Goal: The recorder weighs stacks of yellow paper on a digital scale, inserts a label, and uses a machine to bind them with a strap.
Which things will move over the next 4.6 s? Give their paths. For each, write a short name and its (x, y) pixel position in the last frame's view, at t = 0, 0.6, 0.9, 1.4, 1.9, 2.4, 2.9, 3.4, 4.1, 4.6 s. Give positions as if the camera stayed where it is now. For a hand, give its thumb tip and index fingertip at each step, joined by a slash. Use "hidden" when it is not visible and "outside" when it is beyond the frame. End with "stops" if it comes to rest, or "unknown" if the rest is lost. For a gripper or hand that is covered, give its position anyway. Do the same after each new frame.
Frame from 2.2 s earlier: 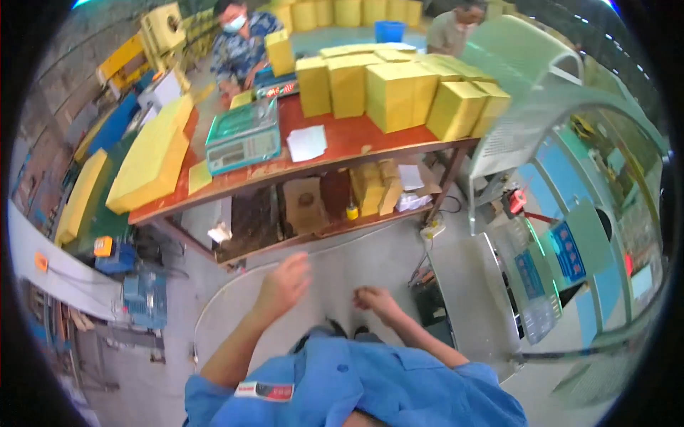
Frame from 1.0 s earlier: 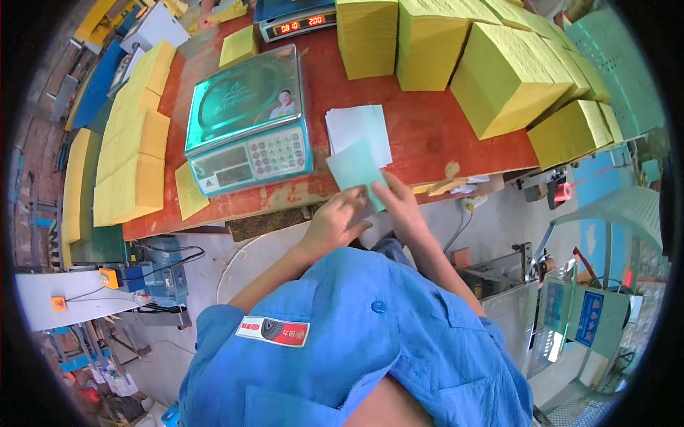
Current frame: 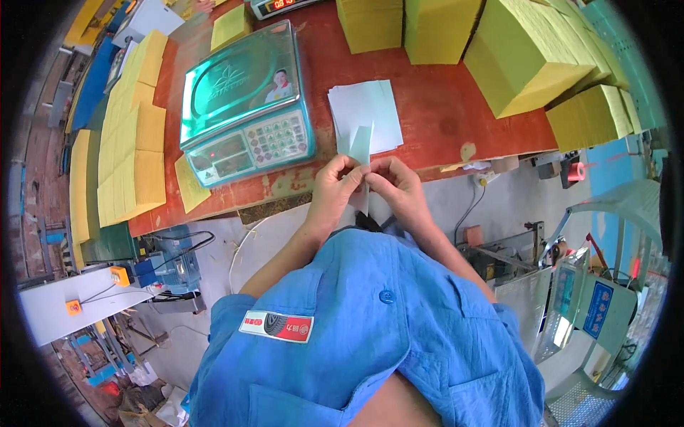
white paper sheet: (361, 158) (370, 158) (356, 147) (363, 142) (369, 158) (367, 159) (345, 105) (375, 120) stops
white paper sheet: hidden hidden hidden hidden (376, 107) (371, 115) (376, 133) hidden hidden hidden
left hand: (364, 167)/(363, 172) (363, 171)/(360, 173) (360, 170)/(355, 168) (327, 136)/(325, 131) (350, 148)/(351, 140) (348, 153)/(348, 144) (352, 127)/(354, 118) (379, 127)/(377, 127) stops
right hand: (371, 176)/(370, 172) (373, 176)/(371, 178) (354, 180)/(359, 178) (393, 117)/(393, 108) (383, 102)/(385, 100) (384, 118)/(394, 120) (397, 126)/(399, 128) (386, 133)/(385, 131) stops

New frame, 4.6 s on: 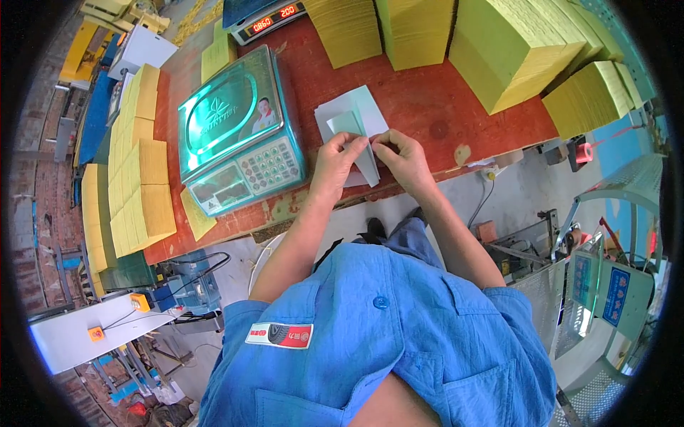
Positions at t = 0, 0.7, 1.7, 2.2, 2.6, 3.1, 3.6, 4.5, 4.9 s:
white paper sheet: (355, 137) (352, 134) (351, 138) (351, 136) (355, 145) (347, 144) (421, 35) (508, 10) (509, 19)
white paper sheet: hidden hidden (373, 123) (371, 122) (375, 130) (370, 126) (435, 119) (462, 136) (459, 136)
left hand: (365, 139)/(365, 141) (361, 141)/(362, 146) (358, 139)/(360, 150) (362, 138)/(363, 148) (363, 145)/(363, 148) (340, 155)/(343, 139) (368, 74)/outside outside (473, 2)/(470, 0)
right hand: (376, 147)/(375, 147) (380, 146)/(380, 142) (370, 143)/(370, 141) (370, 145)/(370, 145) (380, 142)/(384, 143) (372, 150)/(384, 151) (448, 127)/(453, 134) (478, 142)/(482, 119) (476, 143)/(479, 120)

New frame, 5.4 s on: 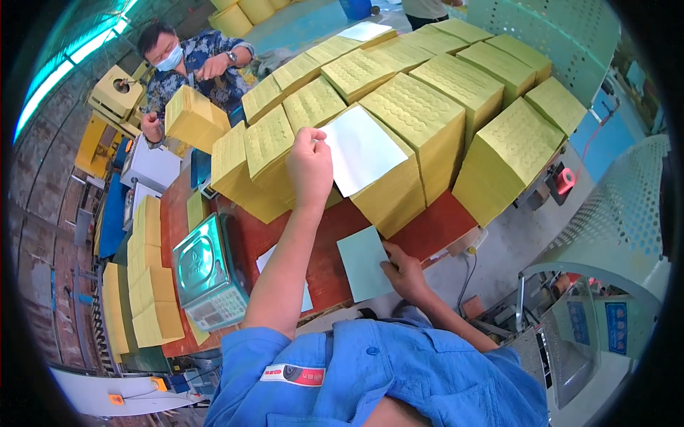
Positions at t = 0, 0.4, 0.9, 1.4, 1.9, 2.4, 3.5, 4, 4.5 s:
yellow paper stack: (381, 180) (381, 180) (381, 180) (381, 180) (378, 184) (368, 261) (505, 392) (499, 388) (506, 392)
white paper sheet: (361, 151) (356, 146) (361, 146) (364, 145) (377, 157) (352, 260) (482, 395) hidden hidden
white paper sheet: (364, 264) (364, 264) (364, 264) (391, 255) (408, 225) (421, 288) outside (512, 424) (526, 418)
left hand: (320, 144)/(322, 139) (317, 143)/(319, 138) (324, 143)/(325, 141) (325, 130)/(316, 129) (367, 141)/(361, 128) (353, 241)/(363, 211) (504, 385)/(511, 351) (506, 373)/(511, 360) (516, 383)/(518, 369)
right hand: (383, 266)/(383, 243) (382, 265)/(383, 244) (383, 266)/(383, 243) (417, 255)/(414, 248) (427, 223)/(432, 220) (403, 287)/(405, 275) outside/(521, 423) (516, 418)/(521, 408) (521, 422)/(526, 415)

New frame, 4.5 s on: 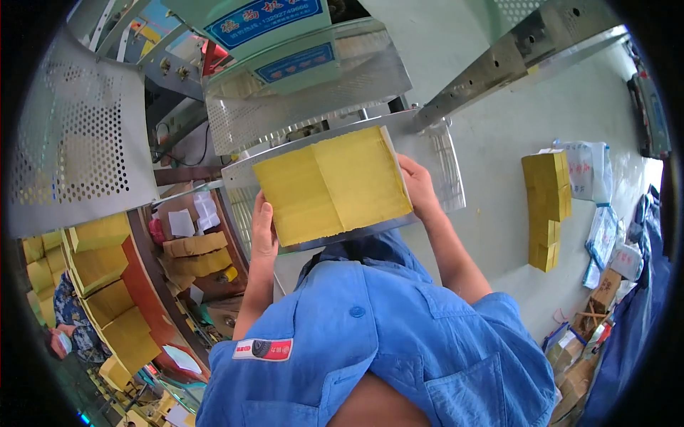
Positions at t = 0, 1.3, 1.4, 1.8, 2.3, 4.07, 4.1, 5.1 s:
yellow paper stack: (332, 187) (328, 187) (331, 187) (330, 188) (337, 131) (350, 110) (350, 110) (313, 196)
white paper sheet: (392, 155) (381, 146) (382, 142) hidden hidden hidden hidden hidden
left hand: (266, 204)/(272, 187) (262, 204)/(267, 188) (265, 203)/(270, 188) (267, 202)/(276, 187) (273, 145)/(286, 130) (303, 120)/(310, 110) (302, 119)/(309, 109) (267, 220)/(262, 213)
right hand: (393, 166)/(388, 155) (392, 162)/(383, 156) (393, 157)/(383, 154) (392, 160)/(380, 154) (399, 105)/(383, 100) (408, 96)/(391, 93) (408, 96)/(391, 92) (369, 172)/(367, 167)

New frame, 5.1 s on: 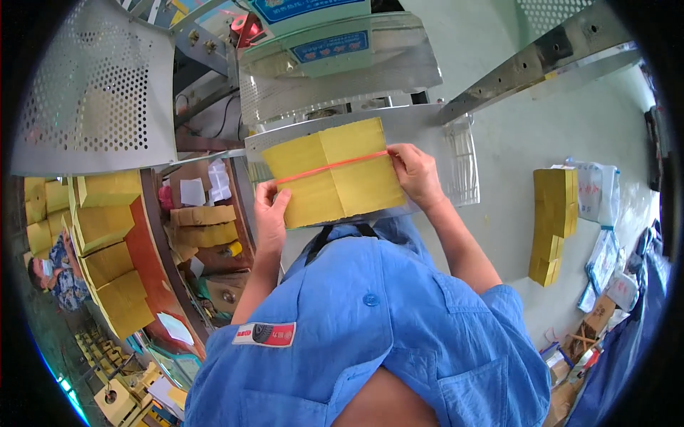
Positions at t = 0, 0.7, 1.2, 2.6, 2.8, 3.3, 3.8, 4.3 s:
yellow paper stack: (335, 173) (337, 175) (342, 175) (566, 278) (566, 271) (558, 250) stops
left hand: (286, 191)/(282, 184) (280, 187)/(282, 186) (293, 170)/(311, 167) (585, 253)/(574, 258) (583, 248)/(573, 253) (572, 233)/(561, 234) (566, 241)/(558, 238) (569, 249)/(565, 238)
right hand: (393, 156)/(392, 150) (403, 165)/(402, 162) (402, 164)/(401, 163) (563, 299)/(558, 290) (564, 289)/(559, 283) (555, 266)/(549, 262) (553, 264)/(547, 260) (544, 267)/(539, 266)

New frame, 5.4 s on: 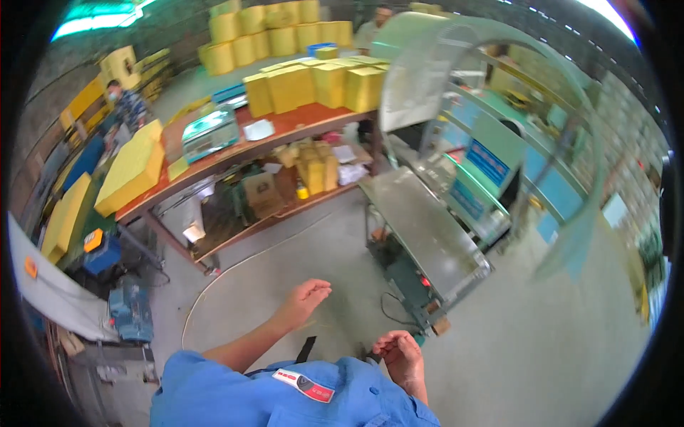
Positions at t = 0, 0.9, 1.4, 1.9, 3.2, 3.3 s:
left hand: (329, 297)/(334, 293) (270, 145)/(267, 143) (274, 141)/(265, 137) (272, 141)/(265, 139) (264, 134)/(263, 139) (264, 135)/(263, 139)
right hand: (404, 340)/(391, 337) (301, 160)/(295, 163) (286, 135)/(281, 137) (278, 126)/(276, 130) (269, 136)/(267, 135) (268, 135)/(267, 136)

